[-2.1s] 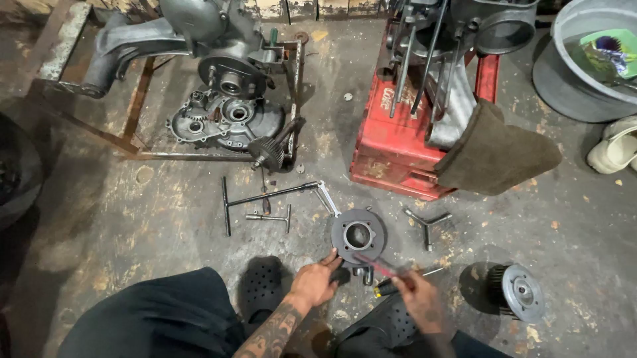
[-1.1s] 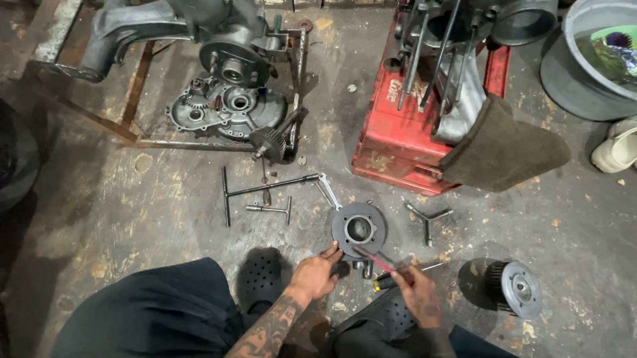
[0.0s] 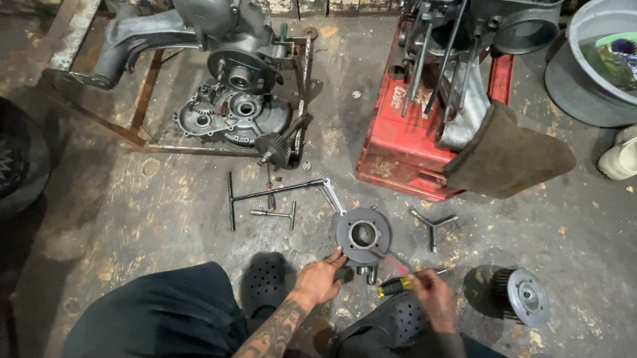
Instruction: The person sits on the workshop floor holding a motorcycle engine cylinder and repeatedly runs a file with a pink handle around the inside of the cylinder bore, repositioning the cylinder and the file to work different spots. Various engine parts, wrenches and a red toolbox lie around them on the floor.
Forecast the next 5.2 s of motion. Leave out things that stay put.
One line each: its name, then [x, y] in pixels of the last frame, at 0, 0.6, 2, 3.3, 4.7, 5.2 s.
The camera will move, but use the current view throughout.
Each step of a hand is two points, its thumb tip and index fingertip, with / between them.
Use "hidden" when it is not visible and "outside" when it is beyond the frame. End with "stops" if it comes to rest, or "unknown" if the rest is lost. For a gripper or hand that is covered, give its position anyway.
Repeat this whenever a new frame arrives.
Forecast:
pink-handled file: [396, 264] [388, 267] [394, 263] [383, 268] [394, 266] [386, 266]
right hand: [411, 279]/[417, 277] [406, 281]/[411, 277] [410, 280]/[415, 276] [397, 284]/[400, 283] [404, 280]/[409, 280] [402, 278]/[406, 275]

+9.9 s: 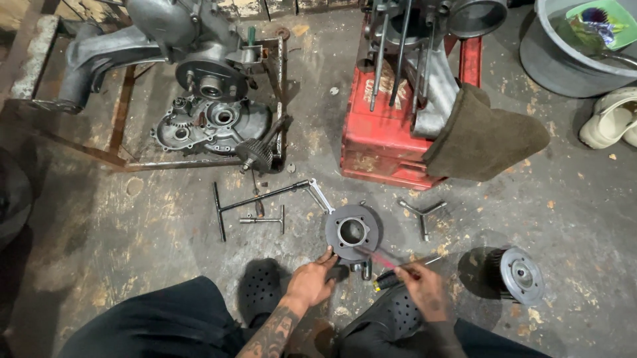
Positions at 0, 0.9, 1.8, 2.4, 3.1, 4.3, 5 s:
pink-handled file: [383, 262] [377, 264] [396, 256] [397, 253] [396, 252] [375, 262] [375, 263]
right hand: [401, 273]/[405, 272] [394, 275]/[396, 275] [413, 270]/[416, 266] [410, 269]/[414, 268] [414, 267]/[417, 267] [392, 273]/[397, 269] [392, 273]/[395, 274]

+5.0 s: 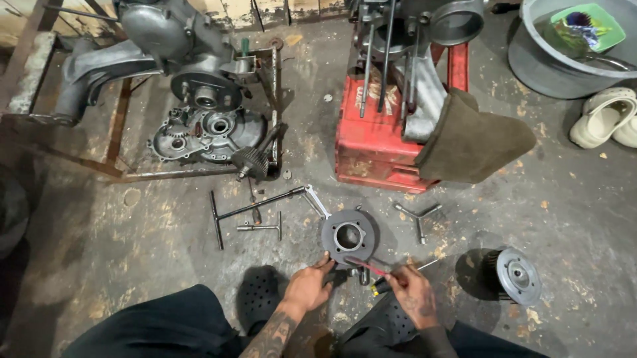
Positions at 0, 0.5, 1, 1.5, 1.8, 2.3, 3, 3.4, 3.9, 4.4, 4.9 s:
pink-handled file: [372, 268] [391, 258] [386, 264] [377, 269] [373, 269] [390, 260] [389, 261] [391, 261] [371, 268] [388, 263] [376, 269]
right hand: [389, 278]/[393, 279] [410, 273]/[413, 270] [402, 274]/[407, 271] [393, 277]/[398, 275] [389, 279]/[394, 280] [405, 273]/[411, 271] [405, 274]/[410, 271] [406, 275]/[410, 273] [387, 279]/[391, 279] [403, 273]/[404, 271] [394, 281]/[400, 276]

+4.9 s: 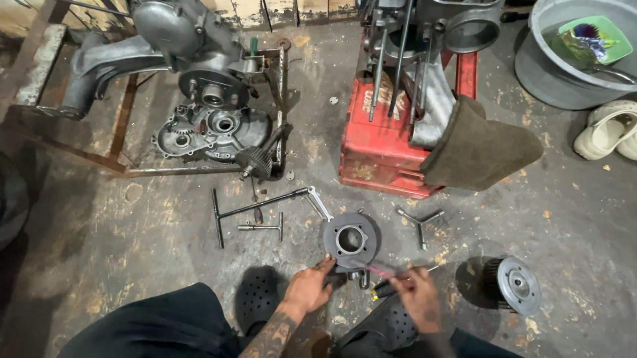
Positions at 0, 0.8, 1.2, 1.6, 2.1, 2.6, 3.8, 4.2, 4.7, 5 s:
pink-handled file: [376, 271] [367, 271] [378, 269] [388, 264] [370, 271] [394, 262] [385, 265] [375, 269] [383, 265] [371, 270]
right hand: [394, 283]/[400, 278] [387, 281]/[392, 279] [392, 279]/[396, 274] [404, 276]/[405, 273] [386, 283]/[391, 282] [408, 277]/[414, 277] [400, 276]/[401, 276] [391, 278]/[398, 274] [398, 276]/[404, 276] [389, 282]/[393, 281]

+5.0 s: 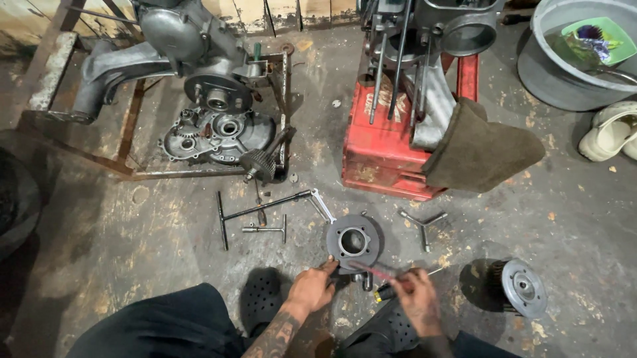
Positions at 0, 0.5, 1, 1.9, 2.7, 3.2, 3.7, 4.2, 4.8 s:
pink-handled file: [375, 272] [395, 265] [368, 275] [396, 267] [376, 273] [396, 268] [383, 273] [388, 269] [375, 273]
right hand: [393, 285]/[397, 284] [408, 278]/[412, 275] [388, 288]/[393, 282] [410, 281]/[415, 278] [395, 286]/[400, 286] [407, 279]/[411, 277] [395, 283]/[401, 276] [405, 279]/[408, 276] [393, 287]/[397, 284]

